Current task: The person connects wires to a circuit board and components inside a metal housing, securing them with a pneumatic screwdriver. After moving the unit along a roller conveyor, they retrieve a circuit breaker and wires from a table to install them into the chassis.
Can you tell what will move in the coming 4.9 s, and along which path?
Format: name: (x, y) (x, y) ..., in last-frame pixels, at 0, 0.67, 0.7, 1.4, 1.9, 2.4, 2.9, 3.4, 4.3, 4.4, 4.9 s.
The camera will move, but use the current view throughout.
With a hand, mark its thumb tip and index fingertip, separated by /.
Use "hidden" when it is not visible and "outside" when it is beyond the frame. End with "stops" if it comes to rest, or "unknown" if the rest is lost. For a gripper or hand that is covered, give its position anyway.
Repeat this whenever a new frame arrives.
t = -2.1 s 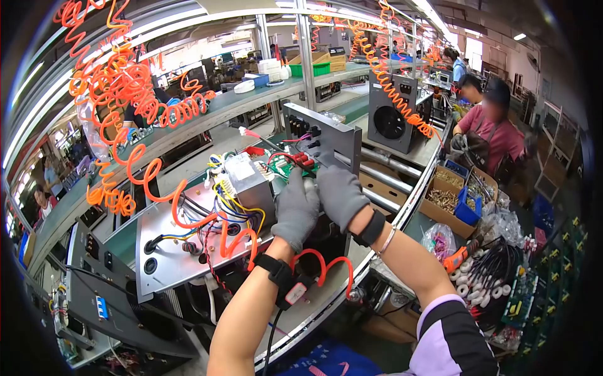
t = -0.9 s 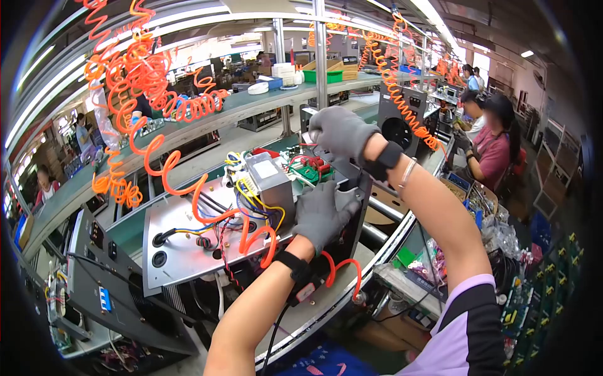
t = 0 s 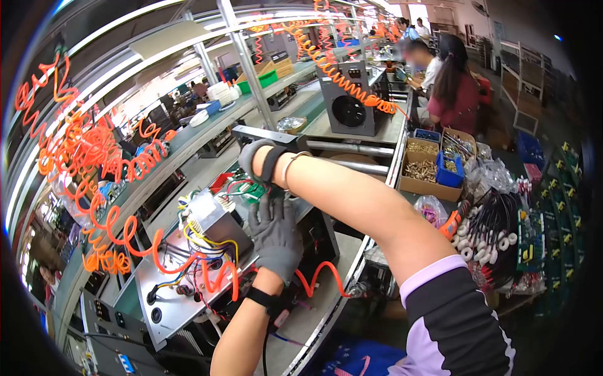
left hand: (294, 231)/(287, 199) (300, 233)/(284, 201) (299, 233)/(284, 201) (300, 235)/(289, 203) (297, 232)/(288, 203) (294, 234)/(280, 205) (286, 222)/(281, 203) (283, 224)/(280, 207) (285, 193)/(288, 185) (269, 158)/(267, 161) (284, 172)/(275, 171)
right hand: (254, 173)/(252, 167) (252, 170)/(250, 164) (253, 169)/(251, 164) (254, 179)/(249, 174) (251, 170)/(251, 166) (265, 165)/(265, 165) (269, 171)/(266, 171) (274, 177)/(268, 178) (362, 195)/(358, 172) (382, 214)/(384, 194) (412, 240)/(417, 224)

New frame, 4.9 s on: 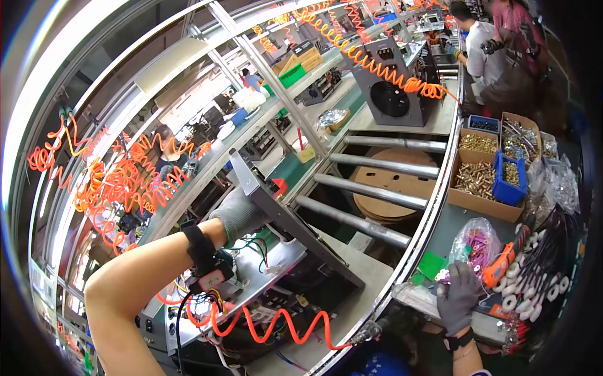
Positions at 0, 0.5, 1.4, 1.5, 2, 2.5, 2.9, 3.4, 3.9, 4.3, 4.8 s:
left hand: (273, 213)/(267, 209) (267, 206)/(259, 209) (262, 201)/(254, 207) (262, 198)/(256, 205) (263, 194)/(263, 200) (262, 195)/(264, 200) (262, 195)/(263, 201) (261, 195)/(262, 202) (264, 200)/(260, 204) (265, 198)/(263, 200) (272, 202)/(268, 202)

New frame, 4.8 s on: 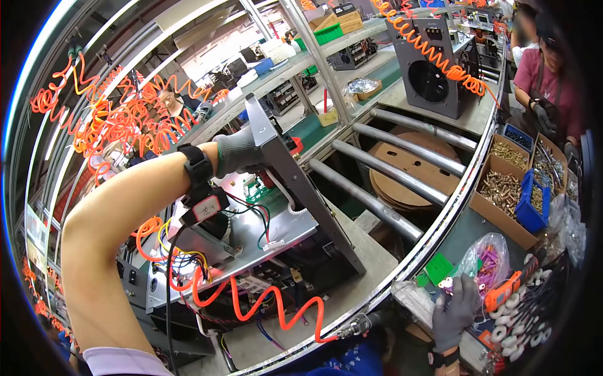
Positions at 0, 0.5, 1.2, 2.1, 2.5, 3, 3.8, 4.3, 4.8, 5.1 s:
white sleeved cable: (282, 191) (276, 167) stops
circuit breaker with attached wires: hidden hidden hidden hidden hidden hidden hidden hidden outside (93, 368)
left hand: (287, 161)/(281, 160) (126, 186)/(150, 170) outside/(256, 372) outside unknown
right hand: (445, 298)/(459, 281) (443, 302)/(458, 283) (436, 315)/(447, 300) outside/(212, 375) outside outside outside outside unknown

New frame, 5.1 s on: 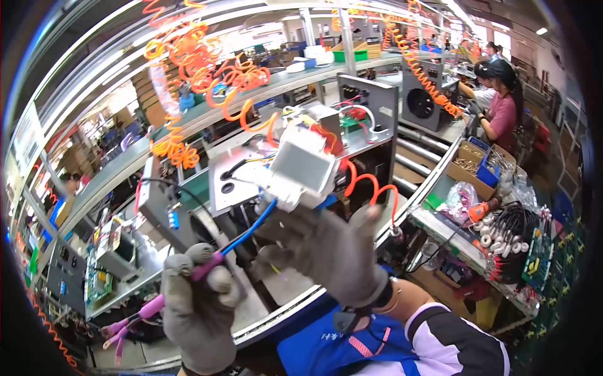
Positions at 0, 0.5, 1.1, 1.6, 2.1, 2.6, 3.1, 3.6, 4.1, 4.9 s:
circuit breaker with attached wires: (301, 169) (484, 31) (412, 25) (388, 43) (374, 43) (365, 74) (374, 110) (373, 110) (366, 122) (366, 122)
left hand: (164, 275)/(184, 255) (334, 114)/(338, 106) (386, 111)/(386, 106) (380, 116)/(378, 118) (381, 123)/(378, 123) (376, 89)/(370, 81) (387, 113)/(368, 109) (383, 121)/(366, 109) (294, 283)/(278, 265) outside
right hand: (382, 200)/(273, 197) (507, 45)/(463, 24) (424, 43)/(415, 24) (409, 54)/(398, 39) (393, 47)/(383, 41) (372, 73)/(370, 79) (420, 99)/(420, 84) (438, 220)/(439, 208) (399, 252)/(400, 227) (391, 206)/(386, 199)

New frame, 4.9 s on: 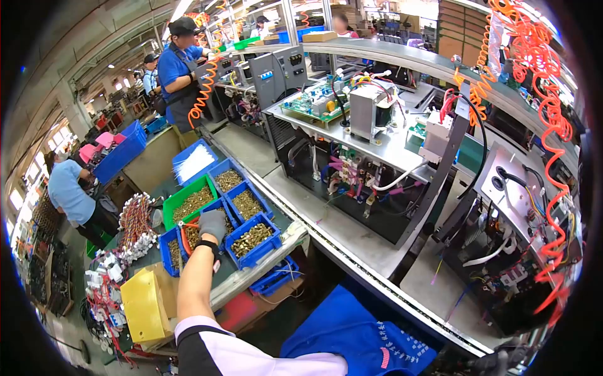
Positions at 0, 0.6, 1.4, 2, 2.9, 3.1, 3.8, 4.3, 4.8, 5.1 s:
pneumatic screwdriver with orange coiled hose: (490, 365) (521, 354) hidden hidden hidden hidden hidden hidden hidden hidden
small brass screw: hidden hidden (449, 325) (480, 348) hidden hidden hidden hidden hidden hidden
left hand: (219, 222)/(221, 221) (209, 211)/(210, 212) (459, 329)/(462, 325) (508, 342)/(499, 351) unknown

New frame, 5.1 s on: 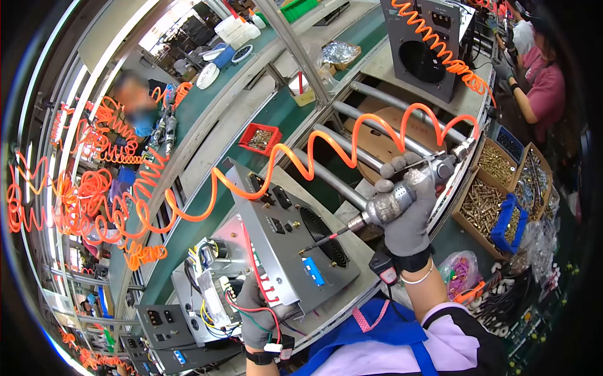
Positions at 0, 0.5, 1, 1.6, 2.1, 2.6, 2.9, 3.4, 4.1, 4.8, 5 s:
circuit breaker with attached wires: (270, 290) (274, 289) (275, 294) (275, 294) (275, 294) (275, 294) (275, 294) (273, 293) (313, 271) stops
pneumatic screwdriver with orange coiled hose: (393, 203) (381, 196) (441, 284) (448, 332) (445, 323) (444, 288) (449, 261) (418, 243) (412, 207) (391, 199) (387, 198)
small brass screw: hidden hidden hidden (351, 297) (345, 301) (332, 299) (337, 294) (323, 290) stops
left hand: (300, 303)/(267, 265) (296, 302)/(268, 269) (322, 327)/(332, 312) (340, 317)/(352, 313) (339, 317)/(352, 318) (332, 321)/(345, 310) (287, 322)/(257, 302) (297, 309)/(271, 269) (271, 298)/(259, 266) (302, 279)/(266, 261) (299, 279)/(267, 261)
right hand: (421, 172)/(410, 160) (408, 161)/(389, 155) (481, 263)/(471, 234) (471, 328)/(473, 292) (466, 317)/(471, 284) (477, 267)/(476, 242) (489, 236)/(476, 216) (447, 213)/(439, 194) (445, 174)/(424, 164) (410, 171)/(399, 159) (407, 167)/(396, 157)

